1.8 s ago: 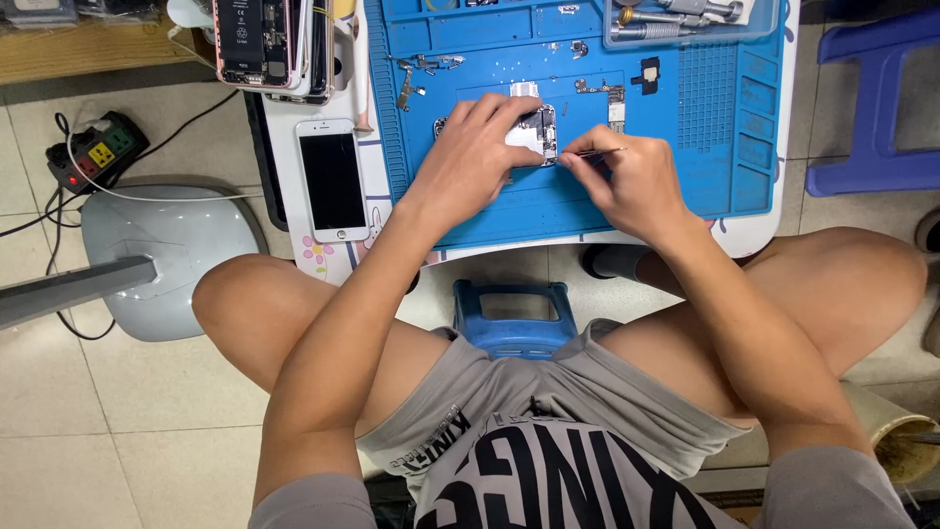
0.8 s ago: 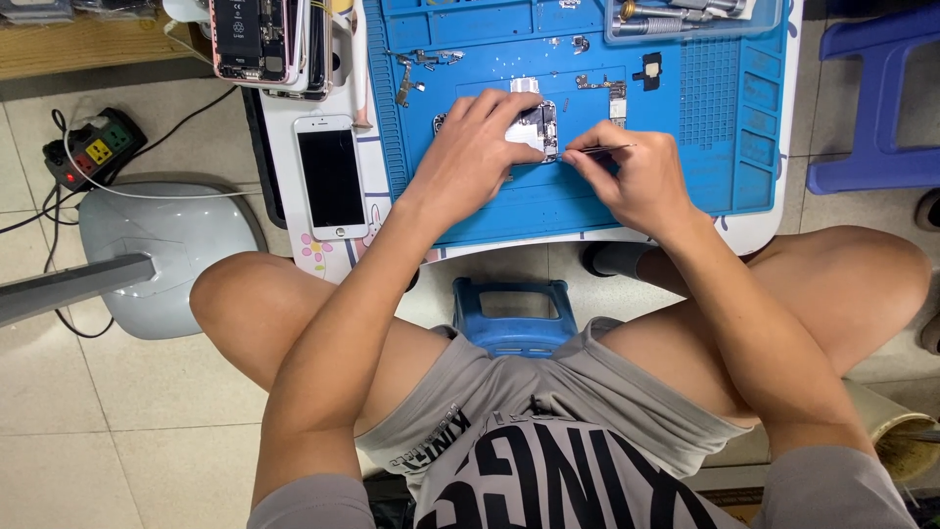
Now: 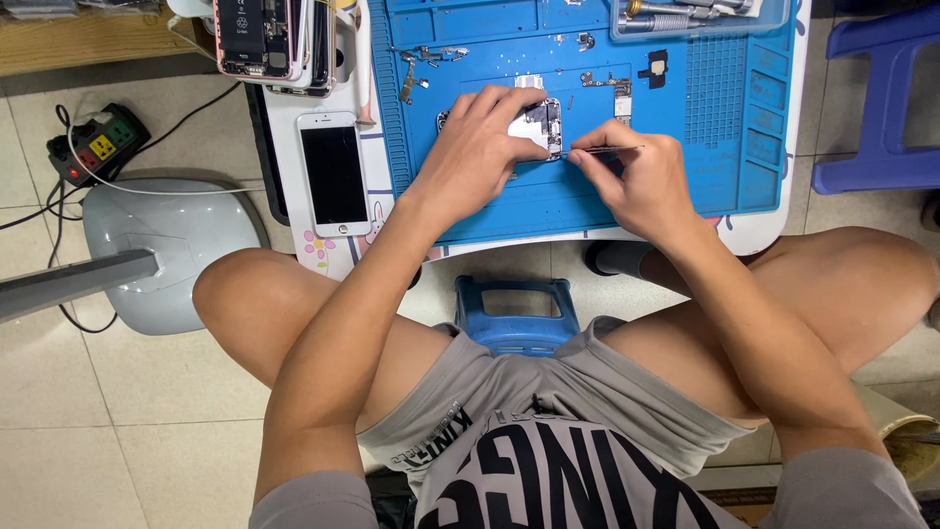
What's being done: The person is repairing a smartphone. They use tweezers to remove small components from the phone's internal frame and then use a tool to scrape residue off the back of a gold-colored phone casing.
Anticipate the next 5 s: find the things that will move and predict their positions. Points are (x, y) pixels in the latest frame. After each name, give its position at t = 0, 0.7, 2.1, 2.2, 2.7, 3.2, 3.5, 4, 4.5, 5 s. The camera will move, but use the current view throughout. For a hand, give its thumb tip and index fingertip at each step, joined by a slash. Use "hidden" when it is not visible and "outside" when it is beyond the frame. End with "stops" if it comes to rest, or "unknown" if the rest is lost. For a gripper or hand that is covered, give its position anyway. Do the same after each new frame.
metal tweezers: (605, 150) (598, 151) (674, 58) (672, 57) (673, 57) (668, 59) (673, 59) (618, 139) (607, 145) (607, 145)
right hand: (573, 152)/(578, 151) (571, 153)/(575, 152) (643, 52)/(642, 65) (642, 50)/(641, 63) (643, 48)/(641, 61) (638, 51)/(634, 63) (640, 51)/(636, 67) (585, 143)/(584, 150) (572, 148)/(574, 147) (572, 148)/(574, 147)

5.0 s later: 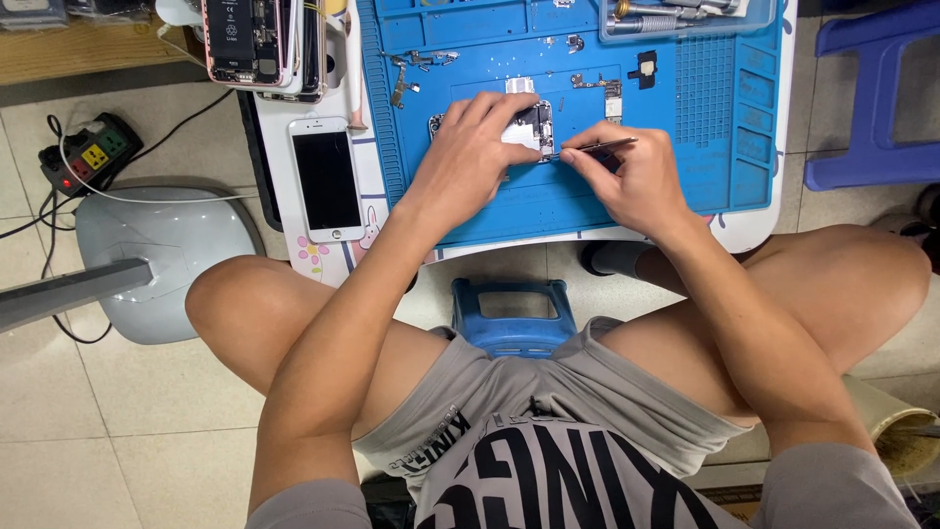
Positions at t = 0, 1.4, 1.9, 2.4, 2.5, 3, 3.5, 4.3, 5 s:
metal tweezers: (598, 147) (635, 123) (721, 151) (705, 135) stops
silver precision screwdriver: outside outside outside outside outside outside outside (670, 91) (613, 143)
left hand: (508, 163)/(542, 152) (506, 161)/(541, 152) (504, 165)/(538, 148) (522, 142)/(540, 110) (525, 145)/(543, 101) (552, 139)/(546, 87) (551, 143)/(546, 93) (548, 144)/(557, 110) (551, 145)/(559, 105)
right hand: (563, 150)/(565, 149) (603, 120)/(600, 123) (719, 154)/(715, 123) (732, 113)/(715, 91) (744, 79)/(732, 60) outside (700, 4)/outside (660, 87)/(661, 88) (597, 147)/(589, 140)

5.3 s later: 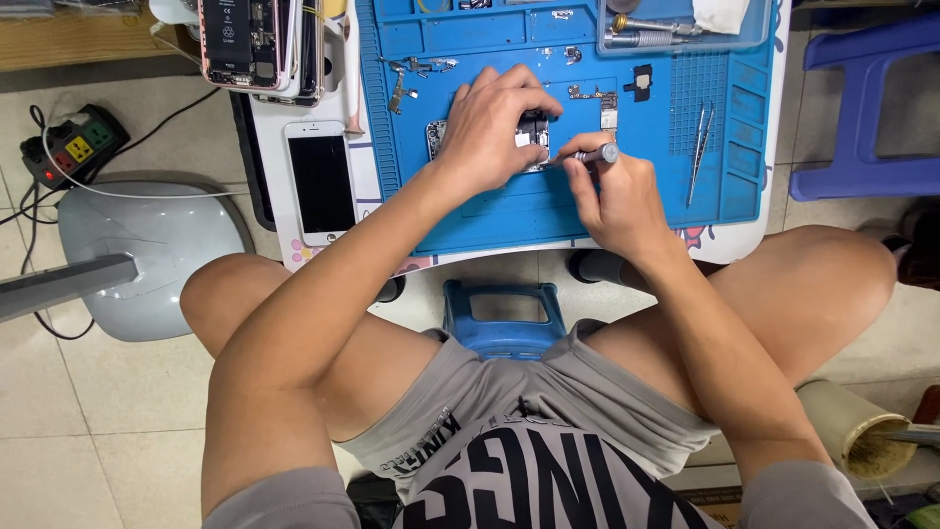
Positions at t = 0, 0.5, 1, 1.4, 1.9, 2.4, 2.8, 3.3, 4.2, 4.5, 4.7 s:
silver precision screwdriver: (590, 156) (584, 155) (572, 165) (551, 160) (545, 158) (545, 157) (547, 156) (549, 156) (544, 162) stops
left hand: (550, 156)/(559, 114) (550, 152)/(562, 108) (547, 150)/(560, 112) (545, 151)/(558, 114) (540, 150)/(552, 120) (546, 153)/(556, 113) (547, 152)/(556, 123) (549, 153)/(543, 144) (527, 165)/(537, 163) stops
right hand: (573, 162)/(567, 152) (567, 161)/(562, 153) (549, 165)/(554, 159) (545, 149)/(575, 152) (552, 152)/(565, 146) (565, 152)/(557, 147) (566, 158)/(553, 145) (565, 153)/(568, 142) (549, 151)/(577, 160) (567, 146)/(552, 154) (540, 157)/(574, 159)

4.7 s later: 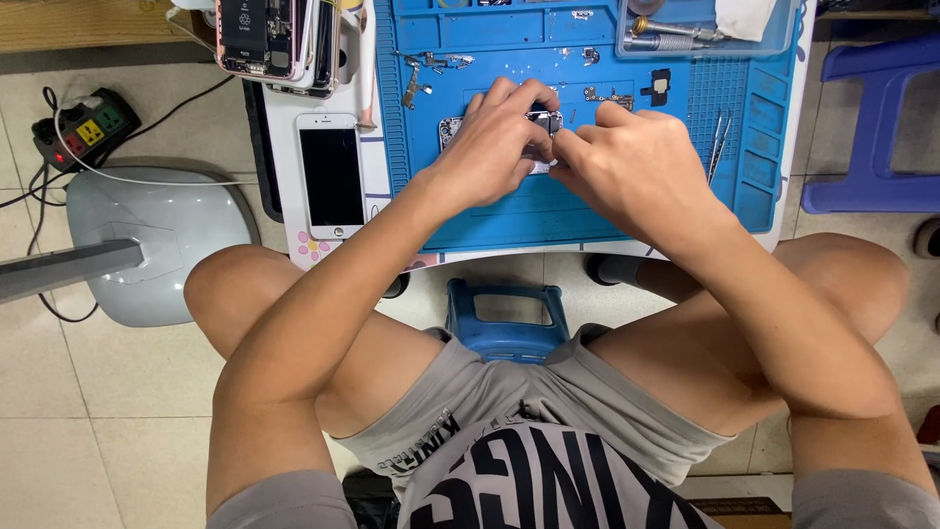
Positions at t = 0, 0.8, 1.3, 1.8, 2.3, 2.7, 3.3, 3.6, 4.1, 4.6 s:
silver precision screwdriver: (555, 163) (556, 162) (557, 161) (559, 160) (560, 159) (555, 163) (557, 161) (557, 157) (558, 150) (558, 142)
left hand: (535, 167)/(547, 166) (537, 166)/(547, 163) (546, 152)/(543, 152) (553, 153)/(567, 123) (544, 157)/(566, 121) (549, 163)/(566, 119) (552, 161)/(567, 119) (551, 162)/(568, 122) (549, 160)/(568, 121) (551, 156)/(560, 140)
right hand: (554, 160)/(589, 164) (548, 169)/(583, 164) (574, 154)/(549, 161) (562, 155)/(583, 170) (540, 161)/(595, 169) (550, 172)/(588, 173) (553, 165)/(593, 172) (559, 164)/(589, 164) (546, 166)/(596, 166) (555, 152)/(590, 139)

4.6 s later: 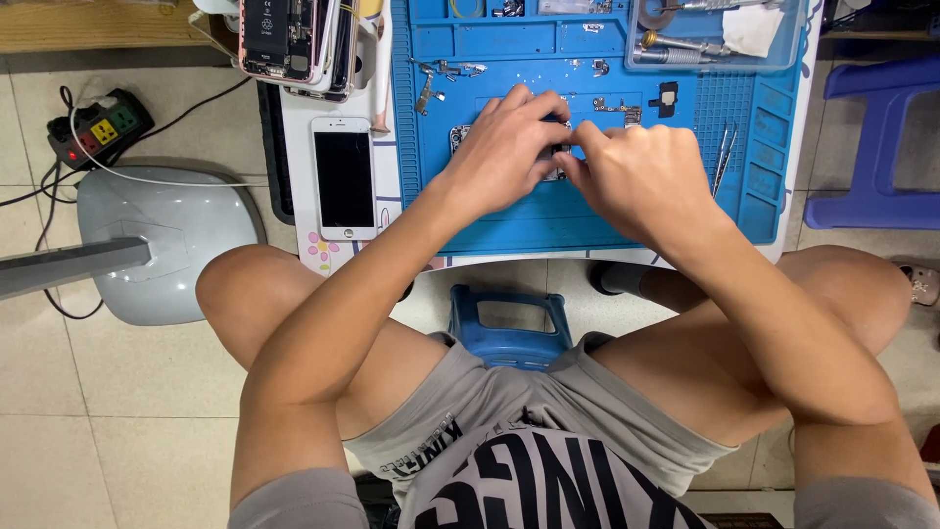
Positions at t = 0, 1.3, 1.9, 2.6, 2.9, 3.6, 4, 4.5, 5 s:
metal tweezers: (723, 162) (723, 162) (723, 162) (723, 162) (723, 162) (723, 162) (723, 162) (721, 176) (707, 188)
silver precision screwdriver: (567, 150) (567, 156) (571, 156) (600, 162) (635, 150) (720, 68) (718, 30) stops
left hand: (559, 163)/(569, 148) (584, 166)/(555, 148) (580, 150)/(546, 142) (530, 181)/(529, 168) (536, 202)/(548, 172) (537, 202)/(561, 168) (534, 200)/(554, 170) stops
right hand: (564, 159)/(598, 147) (563, 150)/(550, 88) (570, 148)/(560, 79) (580, 162)/(577, 132) (608, 149)/(620, 120) (703, 70)/(721, 51) (719, 33)/(721, 14) (745, 161)/(723, 139) (732, 175)/(727, 167)

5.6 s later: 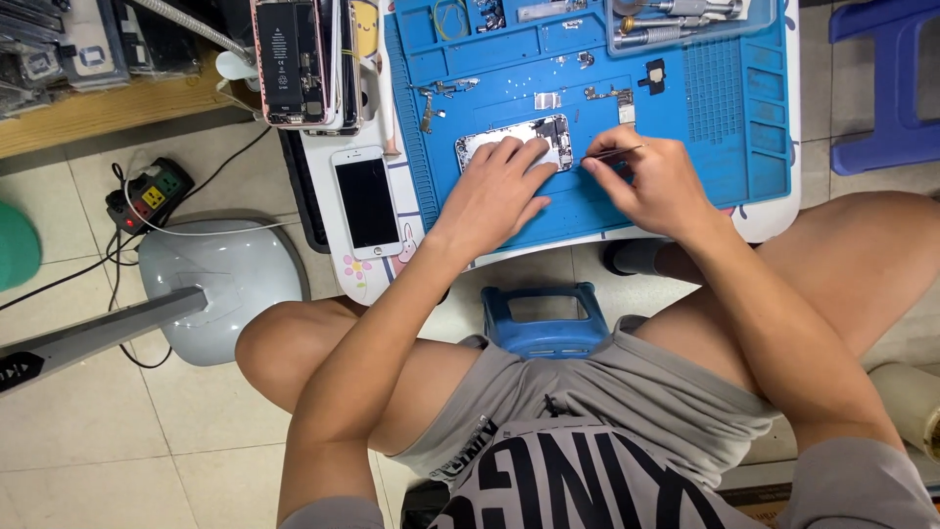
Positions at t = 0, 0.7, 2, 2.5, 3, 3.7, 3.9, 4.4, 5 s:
metal tweezers: (609, 153) (604, 157) (600, 153) (605, 153) (594, 155) (601, 155) (601, 155) (609, 147) (641, 129)
right hand: (593, 161)/(593, 154) (589, 162)/(587, 155) (584, 162)/(580, 155) (590, 162)/(587, 156) (586, 164)/(578, 155) (589, 163)/(583, 156) (588, 163)/(584, 156) (589, 157)/(589, 155) (614, 135)/(612, 136)

